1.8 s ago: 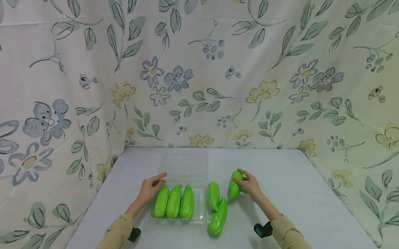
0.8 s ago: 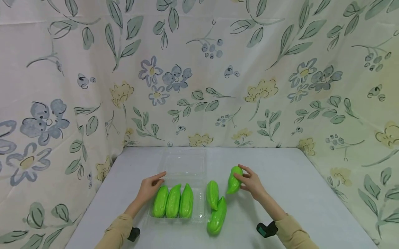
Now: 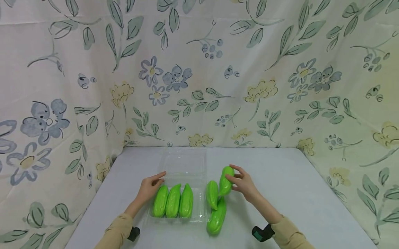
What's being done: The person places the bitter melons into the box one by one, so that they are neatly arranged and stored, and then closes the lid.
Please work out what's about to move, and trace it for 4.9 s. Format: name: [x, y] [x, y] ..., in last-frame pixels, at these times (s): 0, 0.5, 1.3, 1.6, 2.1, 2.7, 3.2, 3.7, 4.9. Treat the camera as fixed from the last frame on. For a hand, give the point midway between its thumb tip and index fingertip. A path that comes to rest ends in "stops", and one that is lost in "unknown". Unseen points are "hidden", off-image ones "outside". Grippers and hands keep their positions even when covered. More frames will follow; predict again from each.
green bitter melon: [226, 181] [220, 183] [211, 186] [207, 189] [201, 192] [198, 196] stops
right hand: [228, 171] [223, 173] [213, 176] [208, 178] [202, 181] [198, 186] [195, 188] [194, 189] [195, 192]

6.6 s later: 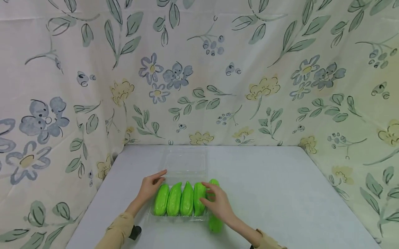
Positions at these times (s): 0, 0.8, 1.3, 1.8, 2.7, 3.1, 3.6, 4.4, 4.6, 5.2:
green bitter melon: [217, 219] [217, 219] [217, 219] [217, 219] [218, 217] [218, 217] [218, 217] [220, 219] [221, 218] [225, 213]
right hand: [200, 192] [214, 191] [219, 196] [220, 203] [219, 208] [220, 208] [220, 208] [221, 209] [223, 208] [227, 203]

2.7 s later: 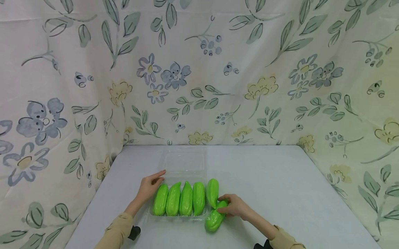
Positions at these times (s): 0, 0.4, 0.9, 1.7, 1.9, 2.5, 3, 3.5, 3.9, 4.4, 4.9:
green bitter melon: [216, 216] [216, 217] [216, 217] [218, 218] [219, 218] [222, 213] [223, 211] [222, 206] [220, 204] [215, 200] [205, 199]
right hand: [218, 207] [218, 208] [218, 207] [220, 209] [221, 208] [225, 202] [226, 201] [226, 196] [225, 194] [219, 191] [209, 189]

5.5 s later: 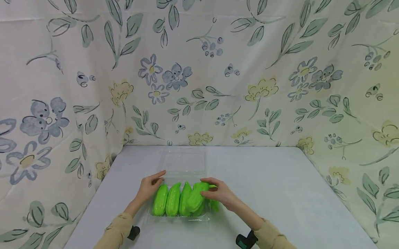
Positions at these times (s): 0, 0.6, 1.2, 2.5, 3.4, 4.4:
green bitter melon: [197, 197] [190, 197] [185, 197] [171, 199] [164, 198] [164, 197]
right hand: [200, 188] [193, 188] [188, 187] [171, 190] [166, 188] [166, 187]

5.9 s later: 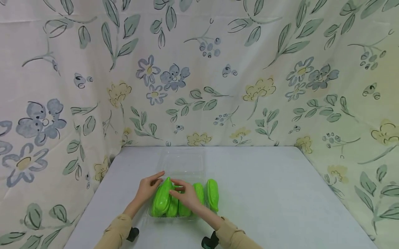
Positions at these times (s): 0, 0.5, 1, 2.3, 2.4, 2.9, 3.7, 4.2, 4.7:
right hand: [169, 187] [176, 186] [184, 186] [210, 176] [213, 175] [217, 175] [210, 186] stops

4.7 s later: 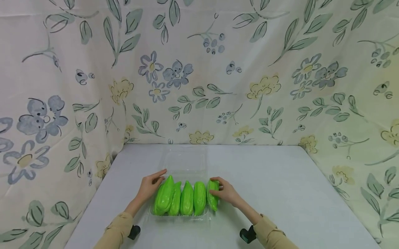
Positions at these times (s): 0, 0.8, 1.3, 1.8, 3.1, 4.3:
green bitter melon: [213, 194] [214, 194] [214, 194] [218, 197] [227, 181] [212, 187]
right hand: [209, 187] [209, 187] [210, 187] [216, 189] [227, 173] [210, 178]

